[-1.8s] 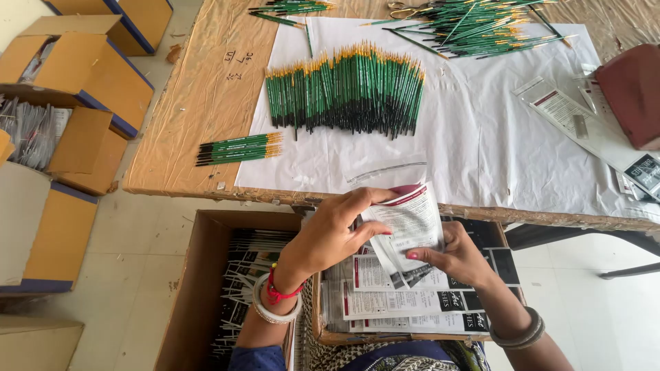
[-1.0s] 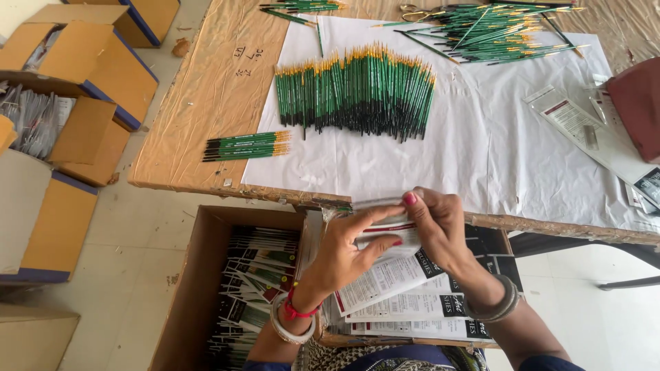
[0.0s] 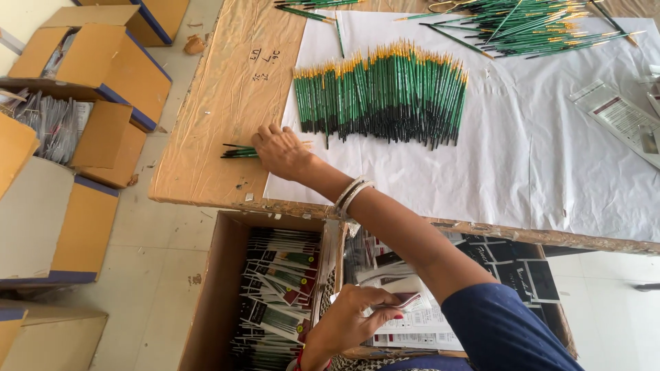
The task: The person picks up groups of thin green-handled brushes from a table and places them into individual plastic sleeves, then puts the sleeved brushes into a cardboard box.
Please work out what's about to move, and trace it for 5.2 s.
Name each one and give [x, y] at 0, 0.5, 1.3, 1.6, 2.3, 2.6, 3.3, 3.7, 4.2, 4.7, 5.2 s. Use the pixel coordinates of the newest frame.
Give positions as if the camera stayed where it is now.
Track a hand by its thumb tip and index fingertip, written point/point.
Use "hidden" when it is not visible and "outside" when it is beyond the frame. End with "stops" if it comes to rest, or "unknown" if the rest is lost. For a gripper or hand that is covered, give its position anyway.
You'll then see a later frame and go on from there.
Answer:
printed plastic brush sleeve: [392, 286] [392, 273] [451, 259] [478, 251] [467, 269] [462, 264] [447, 322] stops
printed plastic brush sleeve: hidden hidden hidden hidden hidden [435, 255] [439, 246] [475, 201] [482, 191] [473, 185] [479, 183]
small bunch of green brushes: [263, 150] [355, 173] [547, 243] hidden hidden hidden hidden hidden hidden hidden hidden
small bunch of green brushes: hidden hidden hidden hidden hidden hidden hidden hidden hidden [452, 107] [525, 66]
left hand: [398, 316]/[400, 304] [403, 310]/[401, 301] [445, 273]/[467, 269] [484, 274]/[466, 266] [446, 284]/[448, 263] [420, 269]/[449, 237] [426, 231]/[428, 202] [401, 197]/[402, 178] [415, 193]/[424, 180] [413, 190]/[417, 182] [416, 185]/[418, 177]
right hand: [262, 153]/[260, 141] [331, 194]/[347, 178] [494, 235]/[486, 246] [558, 228]/[525, 237] [471, 300]/[469, 287] [481, 300]/[476, 298] [458, 287]/[456, 278] [502, 180]/[513, 175] [459, 103]/[473, 109] [446, 92]/[458, 95] [508, 84]/[518, 72]

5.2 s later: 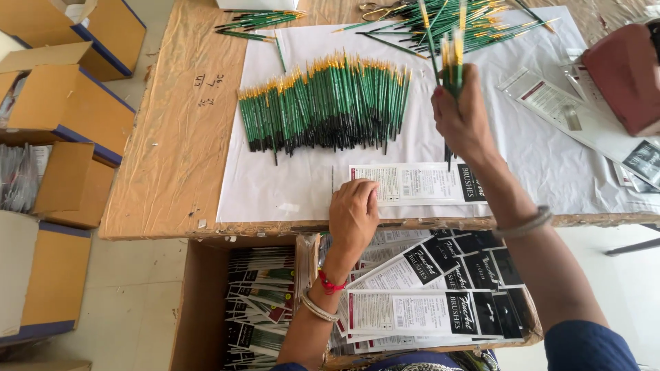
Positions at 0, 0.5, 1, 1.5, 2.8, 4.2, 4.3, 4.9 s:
printed plastic brush sleeve: [423, 183] [448, 197] stops
small bunch of green brushes: [452, 74] [435, 161] [425, 161] [420, 166] [425, 165] [422, 160] [422, 159] [408, 151]
left hand: [375, 192]/[375, 184] [380, 174]/[384, 171] [440, 178]/[445, 169] [402, 144]/[420, 128] [409, 153]/[409, 141] [435, 154]/[428, 154] [429, 150]/[424, 150] [421, 141]/[423, 145]
right hand: [440, 91]/[447, 80] [417, 182]/[406, 182] [406, 189]/[402, 189] [404, 195]/[396, 189] [407, 192]/[397, 187] [406, 190]/[399, 182] [405, 188]/[397, 184] [407, 188]/[395, 176]

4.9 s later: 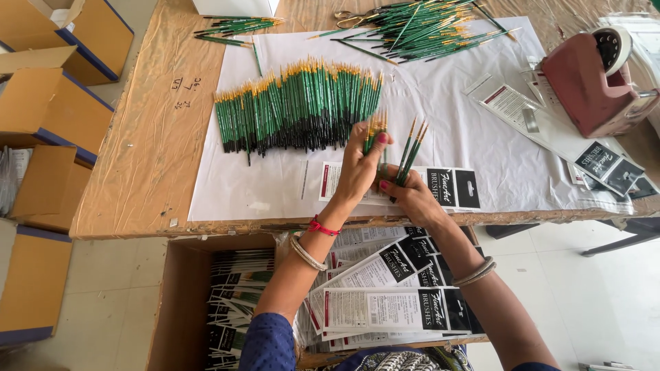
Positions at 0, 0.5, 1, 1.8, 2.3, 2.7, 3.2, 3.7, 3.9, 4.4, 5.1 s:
printed plastic brush sleeve: [400, 187] [400, 187] [400, 187] [400, 187] [400, 172] [398, 189] [396, 223] [390, 225] [384, 243] [403, 265] [402, 250]
small bunch of green brushes: [377, 146] [375, 147] [343, 147] [357, 169] [475, 108] [400, 174] [406, 197] [442, 222] [435, 246] [444, 254] [433, 235]
single green brush: [406, 155] [410, 157] [405, 163] [404, 124] stops
left hand: [387, 136]/[390, 140] [390, 139]/[396, 132] [350, 137]/[360, 143] [369, 172]/[367, 195] [389, 183]/[371, 154] [379, 213]/[375, 196] [362, 226]/[372, 220] [363, 252]/[371, 257] [388, 270]/[390, 240] [404, 292]/[401, 273] [410, 273]/[410, 258]
right hand: [379, 183]/[367, 172] [382, 188]/[371, 173] [378, 188]/[363, 168] [380, 223]/[368, 210] [470, 76]/[465, 112] [383, 187]/[395, 166] [393, 218]/[405, 200] [404, 234]/[404, 234] [400, 260]/[398, 254] [414, 244]/[415, 248] [414, 238]/[413, 237]

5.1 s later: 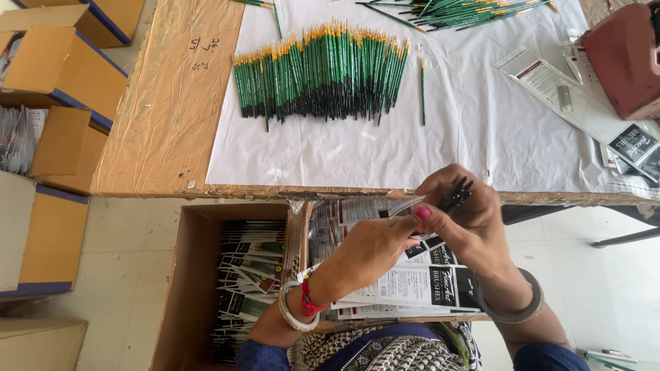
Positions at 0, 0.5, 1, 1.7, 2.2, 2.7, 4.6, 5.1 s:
printed plastic brush sleeve: [412, 218] [421, 226] [414, 218] [407, 256] [408, 270] [408, 268] [487, 83] [487, 83]
small bunch of green brushes: [445, 204] hidden hidden hidden hidden hidden [484, 84] [484, 84]
single green brush: [423, 93] [423, 93] [423, 93] [423, 93] [423, 93] [423, 93] [412, 70] [398, 71]
left hand: [417, 243]/[419, 228] [413, 234]/[403, 225] [411, 232]/[413, 210] [400, 212]/[408, 204] [414, 229]/[421, 224] [404, 227]/[413, 208] unknown
right hand: [427, 205]/[425, 206] [409, 261]/[413, 215] [407, 254]/[404, 244] [430, 234]/[420, 245] [416, 223]/[414, 207] [540, 229]/[532, 212] [414, 67]/[428, 64] [396, 88]/[398, 76]

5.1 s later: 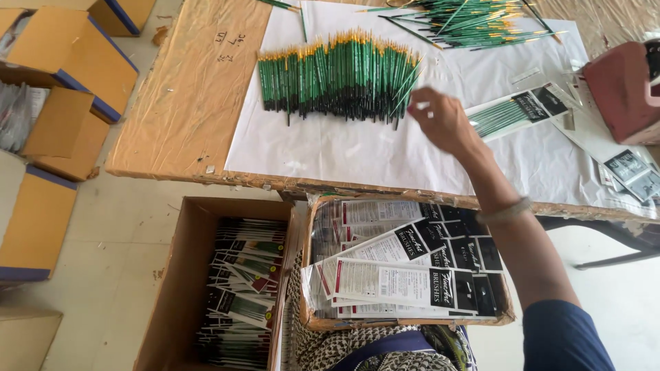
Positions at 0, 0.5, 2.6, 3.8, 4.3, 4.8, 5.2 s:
printed plastic brush sleeve: [405, 285] [405, 285] [436, 300] [441, 330] [441, 330] [441, 330] [423, 297]
right hand: [413, 117]/[415, 106] [504, 277]/[509, 275] [407, 318]/[403, 302] unknown

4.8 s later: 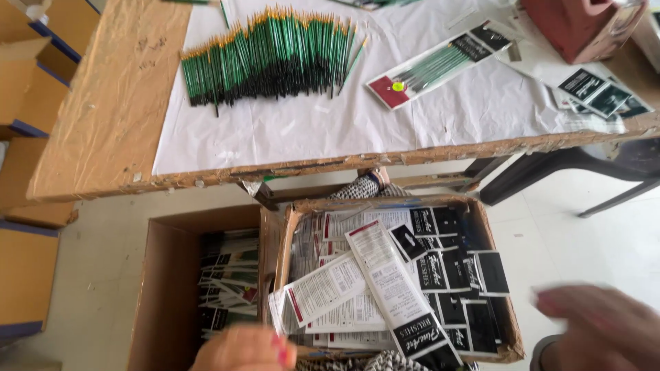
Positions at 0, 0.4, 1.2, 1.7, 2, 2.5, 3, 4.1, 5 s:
printed plastic brush sleeve: [398, 292] [389, 277] [403, 303] [381, 318] [384, 308] [373, 299] [381, 309] [385, 301] [436, 71]
printed plastic brush sleeve: [332, 285] [332, 285] [332, 285] [332, 285] [332, 285] [332, 285] [332, 285] hidden [353, 257]
right hand: [508, 311]/[502, 290] [391, 292]/[404, 252] [417, 304]/[413, 288] [399, 260]/[394, 239] [456, 226]/[452, 218] [417, 271]/[412, 251] [427, 258]/[427, 259] [411, 301]/[403, 270] [392, 279]/[387, 263]

